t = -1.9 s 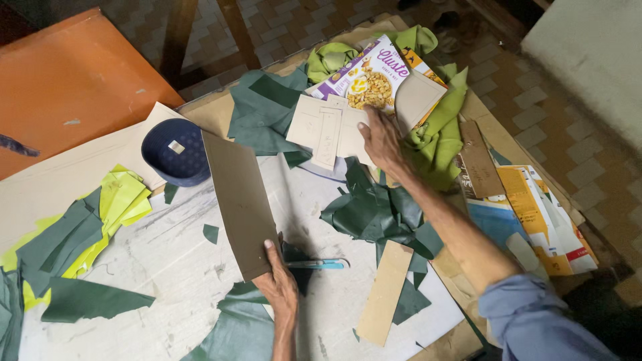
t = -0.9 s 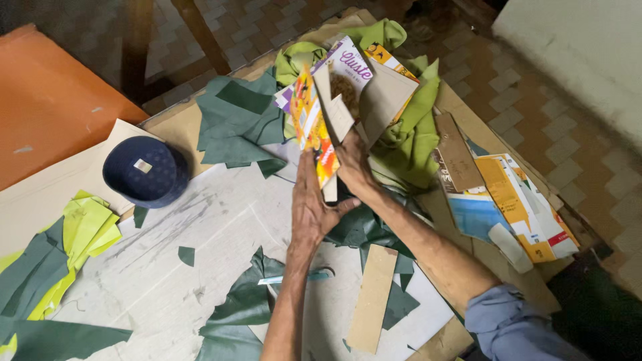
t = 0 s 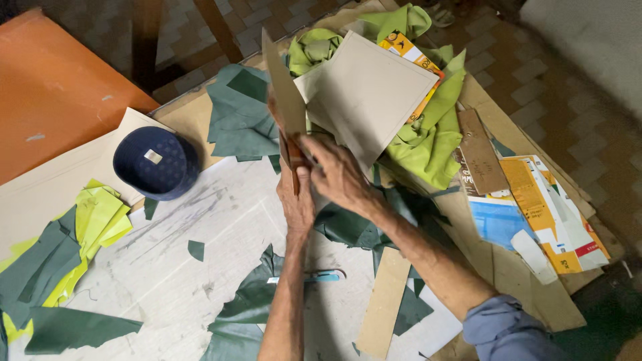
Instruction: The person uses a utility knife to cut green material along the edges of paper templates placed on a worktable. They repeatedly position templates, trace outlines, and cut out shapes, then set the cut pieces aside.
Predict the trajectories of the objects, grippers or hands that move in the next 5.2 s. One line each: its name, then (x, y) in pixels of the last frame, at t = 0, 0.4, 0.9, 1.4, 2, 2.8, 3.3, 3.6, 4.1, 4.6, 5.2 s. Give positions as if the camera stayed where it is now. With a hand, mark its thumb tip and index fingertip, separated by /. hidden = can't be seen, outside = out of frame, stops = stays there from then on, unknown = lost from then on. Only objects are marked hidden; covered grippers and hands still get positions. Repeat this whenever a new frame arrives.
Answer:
bunch of cardboard templates: (284, 125) (274, 146) (294, 117) (314, 120) (285, 125) (257, 134) (254, 129) (255, 127) (330, 113) (428, 177) (434, 190)
purple and white cereal box template: (285, 90) (275, 131) (298, 108) hidden hidden hidden hidden hidden hidden (384, 210) (385, 213)
large square beige cardboard template: (369, 95) (369, 95) (365, 98) (322, 109) hidden hidden hidden hidden hidden hidden hidden
orange juice carton template: (411, 58) (411, 58) (411, 58) (411, 58) (399, 74) (235, 123) (239, 115) (245, 111) (351, 101) (431, 176) (432, 187)
stack of cream templates with pencil outlines: hidden hidden hidden hidden (340, 99) (340, 99) (348, 93) (401, 70) (424, 174) (489, 181) (439, 189)
light blue utility knife: (313, 278) (313, 278) (313, 278) (313, 278) (313, 278) (313, 278) (313, 278) (313, 278) (313, 278) (313, 278) (301, 285)
left hand: (299, 165)/(296, 156) (285, 170)/(276, 161) (308, 164)/(289, 142) (332, 167)/(304, 136) (302, 171)/(286, 158) (273, 182)/(266, 176) (273, 183)/(271, 184) (276, 184)/(275, 188) (336, 196)/(325, 160) (426, 239)/(436, 206) (342, 295)/(332, 276)
right hand: (318, 162)/(307, 135) (364, 124)/(387, 85) (394, 103)/(417, 63) (346, 91)/(336, 75) (414, 87)/(441, 51) (341, 118)/(372, 75) (353, 106)/(360, 61) (415, 72)/(422, 52) (433, 163)/(438, 147) (492, 184)/(473, 178) (490, 189)/(507, 169)

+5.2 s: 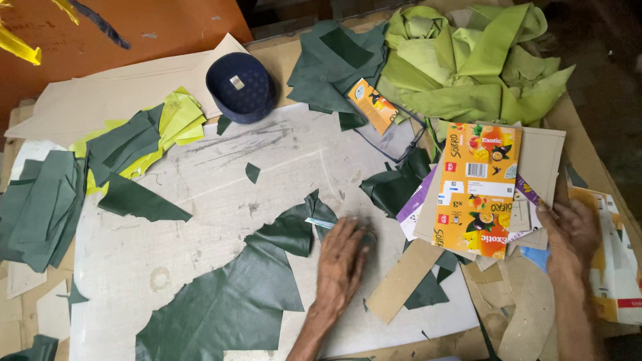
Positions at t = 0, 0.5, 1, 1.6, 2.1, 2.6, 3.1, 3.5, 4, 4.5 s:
large dark green leather sheet: (231, 299) (219, 304) (185, 319) (214, 305) (221, 286) stops
small stack of cut green leather pieces: (124, 143) (124, 143) (124, 143) (124, 143) (124, 143) (121, 134) (120, 123) (122, 121) (117, 130) (113, 131)
left hand: (364, 249)/(362, 230) (216, 322)/(209, 312) (188, 344)/(184, 328) (147, 352)/(163, 330) (112, 155)/(91, 131) (121, 160)/(111, 137) (105, 134)/(109, 134) (102, 128)/(106, 140) (103, 133)/(108, 145) (106, 148)/(108, 134)
right hand: (540, 210)/(566, 197) (483, 226)/(502, 214) (222, 311)/(222, 275) (236, 263)/(242, 232) (245, 260)/(248, 227) (248, 261)/(254, 229) (252, 261)/(259, 229) stops

